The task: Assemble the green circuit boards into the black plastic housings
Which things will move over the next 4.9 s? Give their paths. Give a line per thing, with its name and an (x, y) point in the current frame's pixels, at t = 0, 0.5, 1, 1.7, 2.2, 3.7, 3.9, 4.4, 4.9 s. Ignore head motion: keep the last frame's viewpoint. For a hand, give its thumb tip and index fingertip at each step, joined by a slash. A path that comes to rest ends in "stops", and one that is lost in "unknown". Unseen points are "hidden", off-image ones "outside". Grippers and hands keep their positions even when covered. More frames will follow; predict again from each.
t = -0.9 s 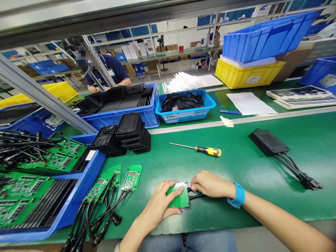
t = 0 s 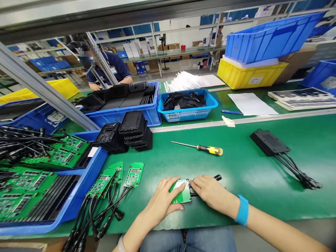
green circuit board with black cables: (181, 192) (180, 192) (180, 191) (180, 189) (180, 189) (174, 191) stops
black plastic housing base: (185, 202) (185, 202) (184, 201) (184, 199) (184, 199) (175, 194) (175, 191) (171, 192) (172, 194)
yellow and black screwdriver: (203, 148) (203, 148) (203, 148) (203, 148) (203, 148) (196, 150) (194, 164) (166, 177) (146, 222)
left hand: (183, 209)/(186, 186) (182, 209)/(186, 184) (183, 209)/(185, 183) (180, 199)/(186, 189) (186, 217)/(186, 189) (195, 226)/(185, 192) (187, 221)/(186, 193) (189, 226)/(187, 193) unknown
right hand: (195, 190)/(191, 188) (196, 195)/(192, 195) (195, 193)/(193, 194) (194, 192)/(188, 191) (196, 190)/(188, 191) (198, 151)/(202, 152) (185, 166)/(189, 161) (163, 179)/(165, 179) (152, 209)/(149, 212)

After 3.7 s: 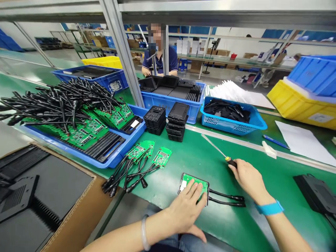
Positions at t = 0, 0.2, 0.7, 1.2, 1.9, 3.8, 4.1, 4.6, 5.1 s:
green circuit board with black cables: (194, 188) (194, 186) (190, 184) (192, 185) (197, 189) (229, 191) hidden hidden hidden
black plastic housing base: (194, 190) (194, 188) (188, 186) (191, 189) (198, 194) (230, 193) (214, 192) (209, 199) (214, 197)
black plastic housing cover: (179, 111) (179, 111) (179, 111) (179, 111) (179, 111) (195, 178) (203, 189) (203, 197) (210, 201)
yellow and black screwdriver: (230, 161) (238, 173) (205, 171) (188, 199) (243, 219) (236, 167) stops
left hand: (207, 229)/(206, 194) (199, 220)/(206, 195) (197, 226)/(206, 196) unknown
right hand: (230, 163)/(233, 166) (222, 170)/(227, 168) (197, 172)/(197, 173) (183, 192)/(180, 193) (220, 205)/(219, 205) (244, 194)/(217, 186) (214, 208)/(211, 182) unknown

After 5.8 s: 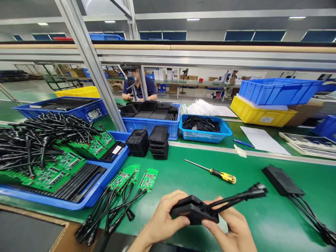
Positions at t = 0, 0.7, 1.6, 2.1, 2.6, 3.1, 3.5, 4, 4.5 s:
black plastic housing base: (193, 206) (196, 212) (195, 215) (195, 211) (193, 219) (192, 224) (196, 222) (215, 228) (204, 215)
black plastic housing cover: (193, 215) (194, 220) (193, 220) (195, 218) (193, 227) (191, 231) (193, 228) (212, 221) (203, 209)
left hand: (195, 227)/(192, 209) (192, 228)/(189, 216) (193, 224)/(194, 214) (195, 230)/(193, 205) (196, 236)/(194, 221) (189, 234)/(191, 222) (189, 239)/(189, 219) outside/(221, 250) (189, 212)/(184, 198)
right hand: (205, 218)/(204, 211) (202, 231)/(199, 204) (205, 223)/(204, 217) (202, 222)/(204, 213) (199, 234)/(199, 222) (195, 237)/(197, 225) (208, 234)/(201, 219) (232, 196)/(230, 226) (209, 231)/(211, 225)

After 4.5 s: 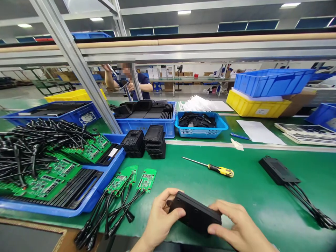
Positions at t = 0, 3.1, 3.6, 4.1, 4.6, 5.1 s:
black plastic housing base: (195, 215) (278, 170) stops
black plastic housing cover: (197, 207) (278, 165) stops
green circuit board with black cables: (146, 180) (221, 170) (189, 199) (186, 200) stops
black plastic housing base: (132, 137) (128, 153) (195, 206) (191, 211) stops
left hand: (187, 210)/(182, 196) (136, 163)/(143, 157) (192, 217)/(194, 191) (188, 211)/(189, 191) (188, 222)/(189, 194) (189, 218)/(188, 195)
right hand: (207, 227)/(209, 220) (216, 191)/(211, 194) (204, 197)/(193, 185) (199, 201)/(198, 203) (196, 203)/(198, 208) (193, 196)/(194, 198)

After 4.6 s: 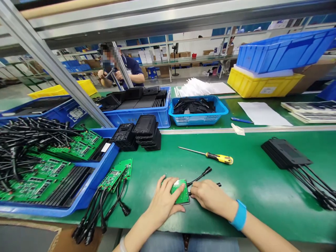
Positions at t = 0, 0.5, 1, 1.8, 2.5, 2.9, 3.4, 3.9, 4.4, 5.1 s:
yellow and black screwdriver: (212, 156) (212, 156) (212, 156) (212, 156) (212, 156) (212, 156) (211, 156) (208, 162) (169, 182) (154, 199)
green circuit board with black cables: (180, 192) (180, 191) (180, 191) (180, 191) (179, 192) (177, 192) (175, 192) (171, 193) (166, 192) (164, 190)
black plastic housing base: (184, 202) (183, 202) (184, 202) (184, 200) (183, 202) (182, 202) (174, 194) (171, 195) (164, 196) (161, 190)
left hand: (185, 211)/(185, 185) (185, 207)/(184, 186) (186, 208)/(184, 186) (184, 201)/(184, 184) (184, 219)/(184, 190) (183, 213)/(184, 191) (185, 207)/(183, 191) (181, 201)/(184, 191) (204, 235)/(184, 189) (204, 233)/(190, 193)
right hand: (193, 193)/(195, 197) (190, 186)/(191, 187) (188, 188)/(192, 193) (190, 189)/(187, 186) (191, 191)/(187, 193) (189, 192)/(185, 194) (203, 167)/(200, 162) (190, 165)/(196, 163) (163, 179)/(165, 181) (150, 202)/(151, 206)

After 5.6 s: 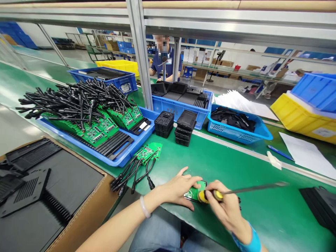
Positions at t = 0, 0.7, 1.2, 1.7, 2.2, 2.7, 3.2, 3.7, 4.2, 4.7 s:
yellow and black screwdriver: (219, 195) (227, 169) (231, 172) stops
green circuit board with black cables: (196, 191) (193, 190) (195, 191) (226, 190) (209, 188) hidden hidden hidden hidden hidden
black plastic housing base: (196, 197) (193, 192) (196, 193) (222, 192) (213, 186) (207, 197) (209, 202) (211, 188) (218, 206) (217, 204)
black plastic housing cover: (187, 118) (187, 118) (188, 113) (182, 169) (197, 183) (198, 192) (196, 195) (206, 177) (209, 210) (208, 207)
left hand: (198, 210)/(204, 180) (205, 155)/(204, 150) (194, 122)/(179, 102) (182, 162)/(188, 163) (197, 179)/(199, 165) (209, 217)/(200, 167) (208, 236)/(210, 178) (202, 192)/(192, 183) (211, 214)/(212, 208) (210, 212)/(209, 206)
right hand: (209, 193)/(207, 195) (228, 170)/(224, 167) (206, 205)/(203, 176) (226, 192)/(216, 191) (216, 198)/(209, 177) (207, 219)/(205, 187) unknown

